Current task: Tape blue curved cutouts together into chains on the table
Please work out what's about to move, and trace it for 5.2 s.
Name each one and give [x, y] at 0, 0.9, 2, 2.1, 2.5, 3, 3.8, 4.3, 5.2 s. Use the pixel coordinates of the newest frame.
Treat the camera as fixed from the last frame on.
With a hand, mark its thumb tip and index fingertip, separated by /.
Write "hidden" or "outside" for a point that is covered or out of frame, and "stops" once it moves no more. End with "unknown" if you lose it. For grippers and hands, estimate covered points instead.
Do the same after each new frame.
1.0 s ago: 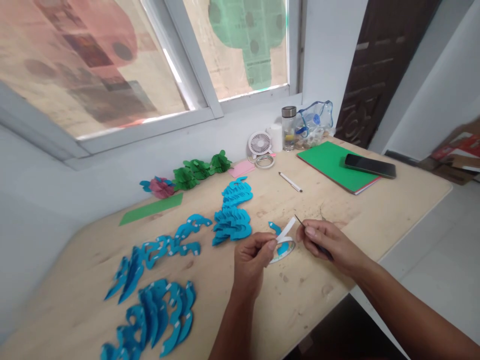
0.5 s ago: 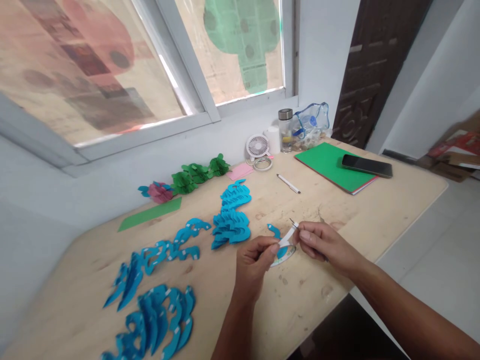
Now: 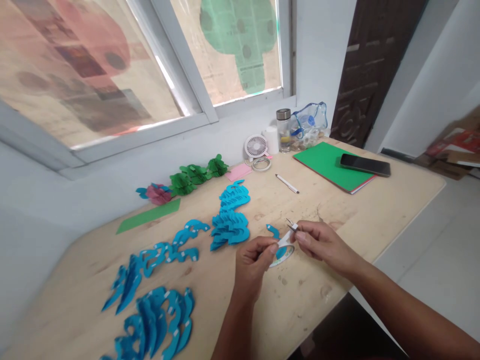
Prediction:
right hand: [294, 234]/[295, 248] [295, 233]/[296, 248] [291, 238]/[300, 250] [291, 238]/[300, 250] [292, 234]/[305, 249] [292, 232]/[306, 246] [293, 233]/[308, 246] [290, 240]/[296, 251] [290, 241]/[299, 253]

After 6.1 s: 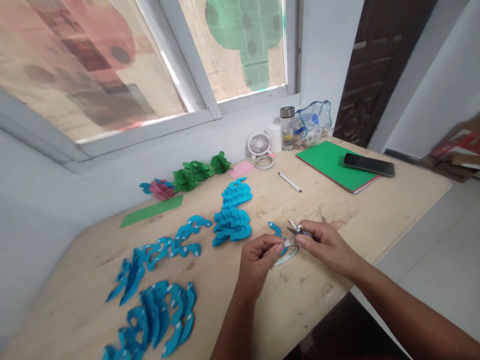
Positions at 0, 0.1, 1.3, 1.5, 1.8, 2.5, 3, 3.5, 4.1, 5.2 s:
thin white tape roll: [286, 252] [285, 252] [282, 223] [295, 216] [309, 202] [316, 201] stops
blue-handled thread snips: [307, 235] [307, 235] [342, 227] [357, 225] [367, 221] [340, 230] [328, 241] [325, 241] [333, 213] [337, 221]
left hand: [282, 246]/[285, 247] [282, 246]/[284, 247] [303, 229]/[304, 220] [315, 221]/[314, 211] [327, 206]/[325, 187] [328, 213]/[332, 216] [316, 231]/[322, 234] [309, 228]/[311, 230] [276, 242]/[277, 241] [275, 243]/[276, 245]
right hand: [294, 237]/[306, 249] [294, 238]/[307, 249] [329, 229]/[339, 235] [344, 226]/[349, 232] [354, 221]/[358, 227] [330, 233]/[336, 234] [319, 244]/[317, 239] [316, 245]/[320, 243] [325, 215]/[326, 209] [278, 243]/[283, 249]

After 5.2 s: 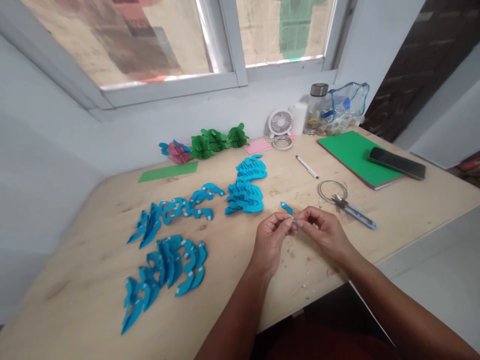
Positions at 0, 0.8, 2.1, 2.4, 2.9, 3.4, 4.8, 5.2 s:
left hand: [293, 220]/[293, 222] [273, 213]/[268, 205] [284, 216]/[273, 204] [285, 220]/[276, 204] [281, 219]/[275, 206] [284, 220]/[279, 209] [280, 217]/[275, 210] [278, 216]/[273, 210]
right hand: [296, 221]/[299, 228] [295, 213]/[292, 205] [294, 217]/[284, 202] [293, 217]/[284, 203] [293, 217]/[285, 200] [292, 216]/[285, 199] [292, 220]/[281, 206] [291, 220]/[282, 206]

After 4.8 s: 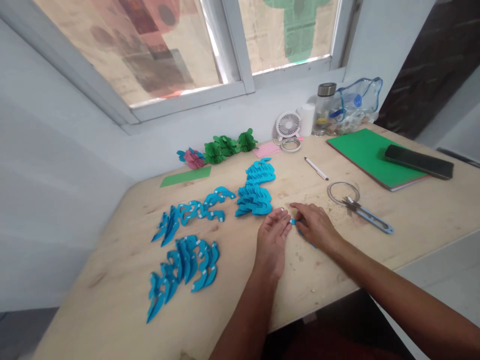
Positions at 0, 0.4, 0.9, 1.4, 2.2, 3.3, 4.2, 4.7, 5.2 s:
blue curved paper cutout: [294, 222] [294, 223] [294, 223] [304, 221] [283, 213] [283, 197] stops
left hand: [286, 220]/[282, 212] [285, 218]/[280, 212] [288, 218]/[283, 211] [296, 221]/[280, 206] [281, 217]/[264, 203] [276, 217]/[263, 203] [280, 217]/[267, 206] [279, 216]/[266, 206] [276, 216]/[270, 212]
right hand: [301, 222]/[289, 208] [299, 222]/[290, 209] [301, 222]/[287, 211] [301, 207]/[301, 188] [289, 219]/[291, 198] [289, 226]/[281, 222] [289, 223]/[282, 219] [290, 222]/[282, 218] [287, 226]/[279, 219]

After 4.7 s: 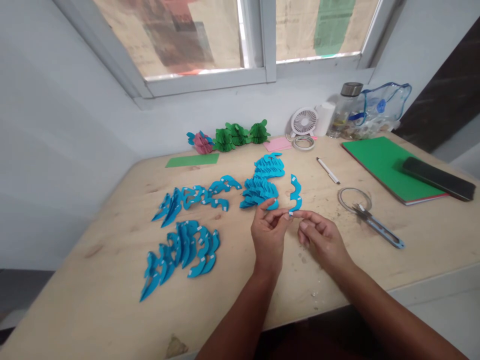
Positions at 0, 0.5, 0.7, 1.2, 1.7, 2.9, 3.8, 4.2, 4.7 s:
blue curved paper cutout: [295, 195] [294, 196] [293, 196] [294, 196] [294, 195] [289, 214] [295, 217] [305, 222] [304, 223]
left hand: [289, 214]/[276, 203] [286, 214]/[279, 208] [285, 214]/[280, 209] [286, 214]/[277, 204] [288, 214]/[272, 202] [290, 216]/[274, 200] [295, 221]/[275, 195] [305, 227]/[288, 196] [304, 227]/[287, 195]
right hand: [300, 222]/[291, 217] [297, 226]/[288, 218] [297, 226]/[287, 218] [298, 224]/[288, 218] [298, 221]/[296, 217] [297, 227]/[295, 234] [307, 217]/[302, 222] [307, 216]/[304, 215] [305, 218]/[302, 217]

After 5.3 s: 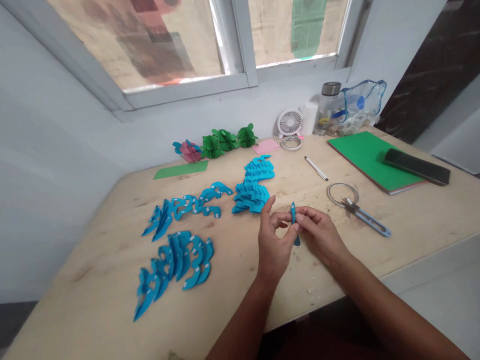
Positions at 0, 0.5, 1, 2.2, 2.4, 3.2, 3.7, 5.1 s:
left hand: [295, 225]/[275, 198] [296, 224]/[275, 198] [295, 222]/[273, 199] [289, 225]/[280, 200] [286, 223]/[276, 200] [292, 225]/[291, 203] [290, 225]/[284, 201] [291, 226]/[283, 202]
right hand: [295, 216]/[293, 215] [295, 215]/[292, 214] [296, 216]/[293, 216] [296, 214]/[297, 224] [294, 217]/[295, 226] [294, 216]/[299, 223] stops

